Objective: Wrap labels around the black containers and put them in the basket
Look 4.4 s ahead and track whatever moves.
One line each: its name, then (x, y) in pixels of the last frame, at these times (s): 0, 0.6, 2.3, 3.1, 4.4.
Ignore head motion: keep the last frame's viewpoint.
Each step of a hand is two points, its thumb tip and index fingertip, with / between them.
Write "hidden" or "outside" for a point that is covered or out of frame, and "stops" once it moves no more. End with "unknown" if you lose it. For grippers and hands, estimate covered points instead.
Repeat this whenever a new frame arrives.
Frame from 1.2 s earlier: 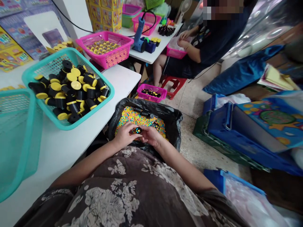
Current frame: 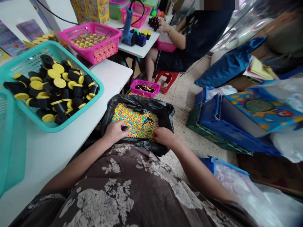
round yellow lid: hidden hidden (152, 126) (125, 125) (130, 124)
left hand: (128, 129)/(122, 130) (132, 131)/(132, 125) (130, 126)/(127, 123) (127, 129)/(125, 127) (129, 123)/(125, 126)
right hand: (156, 136)/(155, 137) (157, 138)/(154, 138) (153, 130)/(151, 129) (125, 128)/(121, 124) (129, 121)/(132, 124)

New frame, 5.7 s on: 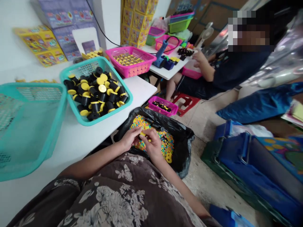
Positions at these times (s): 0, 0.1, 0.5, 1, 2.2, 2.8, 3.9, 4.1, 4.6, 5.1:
small black container: (142, 136) (141, 139) (134, 125) hidden hidden hidden hidden hidden hidden hidden
small black container: hidden hidden hidden hidden (149, 136) (144, 135) (143, 138) (142, 138) (146, 135) (143, 134)
round yellow lid: (143, 133) (142, 136) (133, 121) hidden hidden hidden hidden hidden hidden hidden
round yellow lid: hidden hidden hidden hidden hidden (167, 142) (147, 140) (145, 138) (147, 133) (144, 132)
left hand: (143, 128)/(141, 134) (143, 129)/(141, 134) (130, 121)/(138, 134) (144, 130)/(138, 136) (142, 133)/(142, 135) (149, 139)/(146, 134) (152, 145)/(142, 141) (150, 142)/(142, 140) (147, 131)/(145, 136) (145, 130)/(139, 136)
right hand: (142, 136)/(142, 135) (141, 137)/(140, 136) (131, 121)/(135, 124) (135, 99)/(138, 100) (146, 140)/(146, 136) (163, 147)/(165, 148) (146, 135)/(147, 137) (144, 133)/(147, 137) (145, 129)/(147, 134) (145, 127)/(145, 133)

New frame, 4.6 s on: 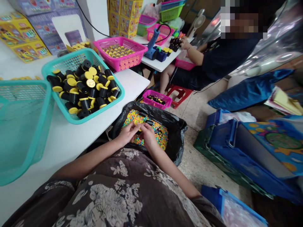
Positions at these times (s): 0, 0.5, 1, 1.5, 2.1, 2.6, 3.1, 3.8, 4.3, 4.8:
small black container: (140, 129) (137, 128) (134, 129) (136, 130) (128, 116) hidden hidden hidden hidden hidden
small black container: (150, 122) (150, 122) (150, 122) (150, 122) (150, 122) (150, 122) (149, 122) (141, 125) (138, 129) (140, 130)
round yellow lid: (140, 127) (137, 126) (135, 125) (136, 127) (128, 111) hidden hidden hidden hidden hidden
left hand: (140, 125)/(138, 130) (138, 124)/(133, 130) (134, 121)/(134, 127) (134, 122)/(137, 128) (129, 118)/(134, 128) (135, 123)/(132, 129) (137, 124)/(132, 130) (138, 125)/(137, 125) (132, 127)/(133, 126) (143, 134)/(141, 129)
right hand: (138, 123)/(141, 128) (138, 121)/(138, 127) (135, 124)/(133, 124) (134, 131)/(135, 127) (124, 113)/(128, 113) (110, 77)/(116, 81) (149, 127)/(149, 124) (141, 126)/(144, 124) (138, 132)/(135, 128) (141, 133)/(141, 129)

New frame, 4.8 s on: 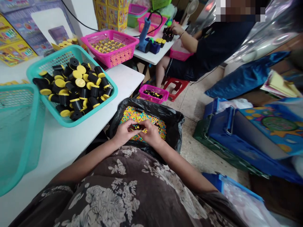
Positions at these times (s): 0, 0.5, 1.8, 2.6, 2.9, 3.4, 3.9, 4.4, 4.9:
left hand: (140, 131)/(138, 126) (140, 130)/(134, 127) (140, 129)/(134, 128) (133, 120)/(129, 126) (135, 122)/(129, 128) (134, 121)/(129, 127) (136, 122)/(133, 127) (135, 122)/(129, 127) (133, 119)/(130, 124)
right hand: (138, 130)/(138, 126) (162, 143)/(159, 140) (134, 123)/(137, 127) (133, 122)/(134, 125) (133, 125)/(135, 125) (135, 122)/(136, 124) (138, 121)/(138, 124) (136, 121)/(138, 123) (161, 128)/(159, 127)

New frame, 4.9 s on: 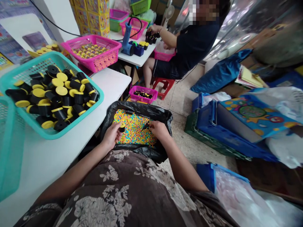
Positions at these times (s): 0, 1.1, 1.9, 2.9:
right hand: (151, 128)/(149, 127) (154, 128)/(150, 128) (142, 119)/(141, 120) (119, 126)/(120, 124)

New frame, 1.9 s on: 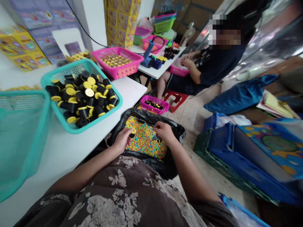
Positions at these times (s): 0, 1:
right hand: (155, 129)/(154, 130) (135, 132)/(135, 130)

